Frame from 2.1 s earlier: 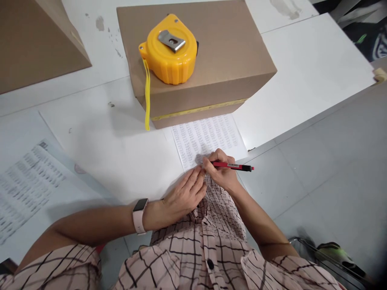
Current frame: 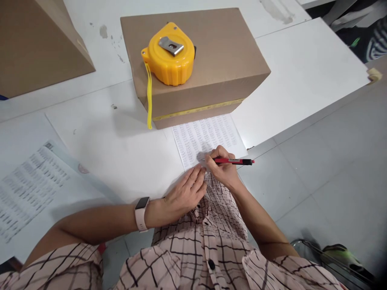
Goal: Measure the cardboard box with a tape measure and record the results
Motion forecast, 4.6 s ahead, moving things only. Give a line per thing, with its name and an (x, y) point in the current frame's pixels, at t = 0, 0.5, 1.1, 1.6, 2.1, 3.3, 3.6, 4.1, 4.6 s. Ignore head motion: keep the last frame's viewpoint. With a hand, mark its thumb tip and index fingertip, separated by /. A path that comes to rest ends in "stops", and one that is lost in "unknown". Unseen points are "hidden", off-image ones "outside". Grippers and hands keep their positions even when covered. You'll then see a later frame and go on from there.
yellow tape measure: (171, 56) (171, 56) (171, 56) (171, 56) (179, 48) (67, 46) (71, 43) (222, 153) (231, 154)
red and black pen: (229, 161) (230, 161) (230, 162) (291, 109) (344, 104) stops
left hand: (201, 191)/(205, 180) (201, 192)/(205, 181) (201, 192)/(205, 180) (208, 191)/(215, 178) (204, 57)/(173, 1) (52, 21)/(77, 39) (43, 9)/(79, 32) (249, 164)/(230, 128) (263, 151)/(237, 133)
right hand: (206, 156)/(216, 163) (207, 155)/(217, 162) (207, 155)/(217, 162) (264, 109)/(259, 101) (298, 91)/(296, 77) (239, 22)/(243, 44) (240, 26)/(245, 48) outside (169, 0)/(184, 19)

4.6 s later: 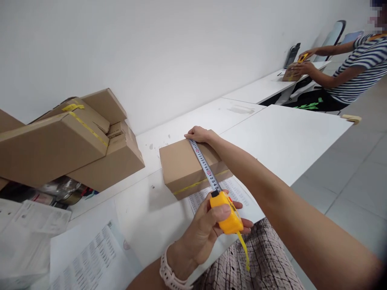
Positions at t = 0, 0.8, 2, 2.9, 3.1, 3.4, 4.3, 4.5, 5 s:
yellow tape measure: (226, 213) (150, 183) (222, 227) (222, 245) (218, 246) (221, 248) (172, 175) (178, 158) (178, 155)
red and black pen: (262, 177) (262, 177) (262, 177) (262, 177) (262, 177) (262, 177) (256, 172) (263, 177) (292, 196)
small cardboard box with yellow tape: (192, 167) (196, 157) (189, 152) (185, 152) (184, 169) (195, 158) stops
white record sheet: (242, 200) (242, 200) (242, 200) (242, 200) (242, 200) (242, 200) (242, 200) (242, 200) (227, 211)
left hand: (231, 208)/(229, 197) (155, 181)/(154, 168) (234, 242)/(224, 207) (239, 278)/(224, 230) (233, 271)/(219, 228) (235, 273)/(222, 231) (192, 187)/(166, 162) (191, 166)/(176, 147) (227, 232)/(230, 212)
right hand: (184, 137)/(191, 140) (215, 128)/(217, 130) (201, 127)/(189, 126) (196, 131)/(194, 125) (203, 147)/(200, 138) (229, 167)/(217, 156) (253, 167)/(259, 163) (252, 171)/(251, 163) (284, 198)/(295, 194)

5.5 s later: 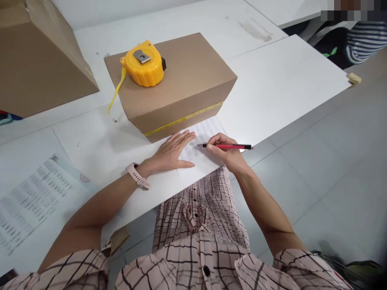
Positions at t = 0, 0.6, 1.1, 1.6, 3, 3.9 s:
red and black pen: (227, 147) (222, 152) (220, 153) (221, 151) (222, 150) (226, 150)
left hand: (194, 165)/(197, 136) (195, 160)/(197, 137) (193, 156)/(196, 137) stops
right hand: (205, 147)/(208, 146) (200, 150)/(209, 158) (198, 151)/(207, 158) (199, 151)/(209, 158) (201, 150)/(211, 157) (205, 147)/(213, 155)

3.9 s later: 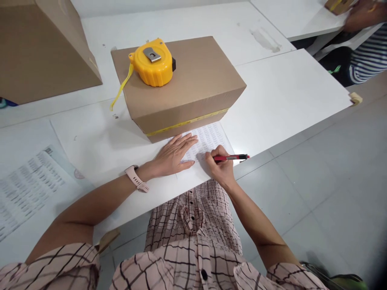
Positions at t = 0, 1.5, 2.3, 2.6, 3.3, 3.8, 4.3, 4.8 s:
yellow tape measure: (154, 64) (185, 111) (79, 79) (80, 80) (188, 192) (218, 149) (143, 162) (107, 135)
red and black pen: (228, 158) (250, 138) stops
small cardboard box with yellow tape: (180, 88) (180, 88) (180, 88) (180, 88) (180, 88) (180, 88) (180, 88) (164, 90)
left hand: (193, 161)/(199, 141) (206, 114)/(192, 85) (54, 57)/(70, 62) (54, 60)/(70, 67) (201, 223)/(197, 175) (253, 142)/(222, 137) (158, 178)/(131, 139) (114, 135)/(94, 118)
right hand: (206, 153)/(214, 161) (239, 81)/(228, 90) (215, 46)/(216, 64) (215, 47)/(219, 69) (170, 11)/(188, 36) (169, 36)/(170, 49) outside/(232, 38) (229, 59)/(216, 63)

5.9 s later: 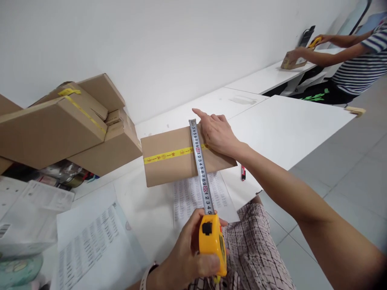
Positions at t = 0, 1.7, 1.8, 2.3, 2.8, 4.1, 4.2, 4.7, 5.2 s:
yellow tape measure: (212, 243) (206, 240) (206, 240) (231, 268) hidden (172, 144) stops
red and black pen: (243, 172) (243, 172) (243, 172) (243, 172) (244, 167) (239, 183) (231, 185) stops
small cardboard box with yellow tape: (186, 155) (185, 168) (184, 157) (187, 147) stops
white record sheet: (200, 200) (200, 200) (200, 200) (200, 200) (200, 200) (207, 187) stops
left hand: (221, 267)/(216, 222) (217, 261)/(203, 223) (217, 260)/(204, 223) outside/(225, 230) unknown
right hand: (205, 127)/(193, 110) (200, 173)/(199, 153) (203, 169)/(200, 155) (262, 167)/(247, 165) (241, 165)/(245, 159) (235, 171)/(226, 174) (217, 180)/(216, 183) (210, 185)/(221, 191) (212, 187)/(221, 191)

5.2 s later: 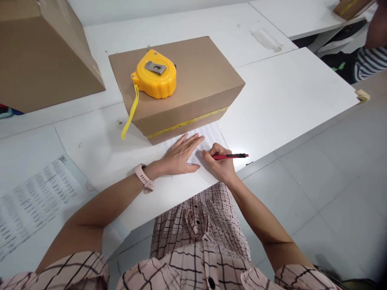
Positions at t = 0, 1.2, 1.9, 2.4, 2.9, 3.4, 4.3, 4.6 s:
yellow tape measure: (155, 75) (155, 75) (155, 75) (155, 75) (155, 75) (157, 79) (145, 116) (53, 94)
red and black pen: (226, 156) (227, 154) (228, 154) (229, 154) (243, 137) (231, 132) (276, 151) (276, 151)
left hand: (196, 165)/(206, 138) (196, 165)/(206, 139) (196, 165)/(205, 139) (197, 165)/(206, 138) (195, 165)/(205, 138) (180, 105)/(173, 72) (134, 131)/(148, 91) (8, 75)/(47, 76)
right hand: (203, 152)/(213, 159) (205, 152)/(214, 158) (206, 152)/(215, 158) (206, 152)/(215, 157) (237, 129)/(234, 129) (242, 126)/(236, 116) (234, 74)/(230, 73) (242, 31)/(255, 30)

